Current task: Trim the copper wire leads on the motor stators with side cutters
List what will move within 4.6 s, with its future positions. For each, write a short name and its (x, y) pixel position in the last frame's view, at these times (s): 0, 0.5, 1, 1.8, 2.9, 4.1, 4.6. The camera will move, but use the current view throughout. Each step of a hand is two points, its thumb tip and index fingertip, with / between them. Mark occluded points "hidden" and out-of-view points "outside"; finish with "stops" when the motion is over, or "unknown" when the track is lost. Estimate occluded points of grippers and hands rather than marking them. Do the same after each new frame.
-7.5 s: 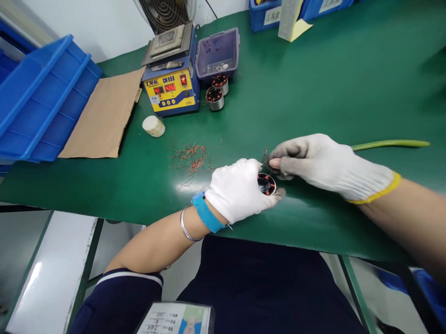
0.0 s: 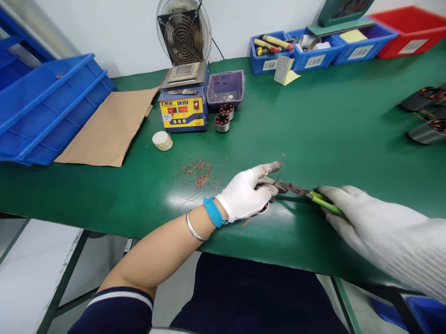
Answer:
green-handled side cutters: hidden hidden (312, 211) (374, 195) stops
copper-wound motor stator: (262, 203) (261, 203) (253, 199) hidden hidden hidden hidden
copper-wound motor stator: (226, 111) (226, 111) (226, 111) (226, 111) (226, 111) (268, 182) (258, 189)
left hand: (275, 190)/(280, 165) (274, 191)/(279, 164) (246, 149)/(239, 139) (255, 156)/(244, 143) (313, 228)/(309, 211) (278, 192)/(264, 153) (271, 204)/(265, 154)

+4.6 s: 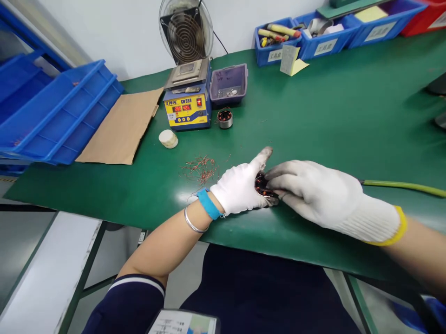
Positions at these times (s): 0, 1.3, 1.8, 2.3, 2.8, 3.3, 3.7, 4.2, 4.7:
copper-wound motor stator: (263, 184) (270, 187) (268, 183) (268, 182) (273, 188) stops
left hand: (275, 199)/(269, 148) (276, 197)/(267, 141) (279, 195)/(268, 146) (271, 193)/(270, 165) (273, 200)/(279, 153) (275, 201)/(281, 154) (276, 200)/(278, 156) (289, 207)/(264, 144) (288, 207)/(271, 145)
right hand: (275, 187)/(265, 187) (278, 172)/(286, 167) unknown

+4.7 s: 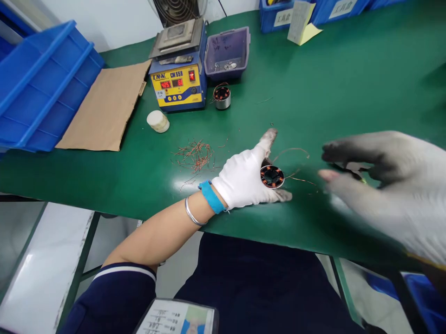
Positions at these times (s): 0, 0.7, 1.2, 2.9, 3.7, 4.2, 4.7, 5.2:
copper-wound motor stator: (272, 176) (273, 180) (275, 179) (296, 177) (275, 182) (268, 182) (271, 183) (282, 166)
left hand: (287, 195)/(272, 129) (286, 197)/(274, 130) (300, 196)/(276, 134) unknown

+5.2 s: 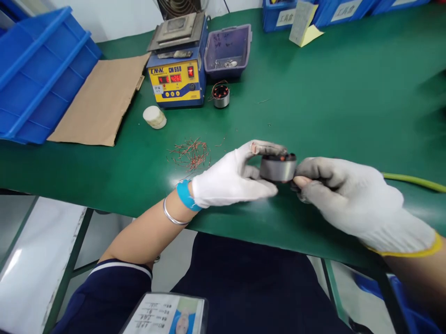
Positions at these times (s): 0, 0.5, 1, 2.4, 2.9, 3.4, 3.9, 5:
copper-wound motor stator: (278, 168) (283, 183) (278, 186) (273, 195) (273, 188) (270, 189) (271, 184) (273, 188)
left hand: (286, 195)/(284, 163) (304, 177)/(282, 184) (301, 199)/(288, 175) (274, 207)/(269, 191) (283, 202)/(273, 175) (283, 203)/(267, 175) (288, 204)/(264, 166) (270, 201)/(278, 176)
right hand: (296, 180)/(298, 186) (299, 180)/(303, 190) (295, 180)/(298, 188) (294, 183)/(284, 178) (291, 186)/(280, 176) unknown

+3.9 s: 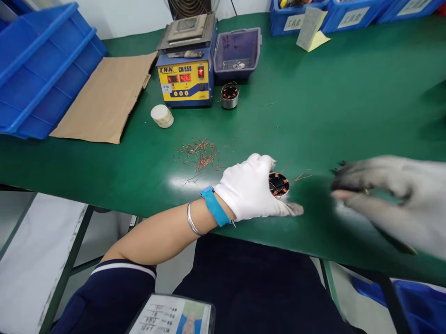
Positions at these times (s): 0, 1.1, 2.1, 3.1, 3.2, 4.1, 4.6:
copper-wound motor stator: (278, 186) (280, 190) (274, 188) (267, 185) (267, 186) (280, 193) (275, 196)
left hand: (296, 206)/(271, 168) (276, 203)/(285, 178) (280, 199)/(270, 172) (276, 199)/(277, 175) (276, 200)/(277, 177) (275, 196)/(278, 189) (278, 187)/(276, 193)

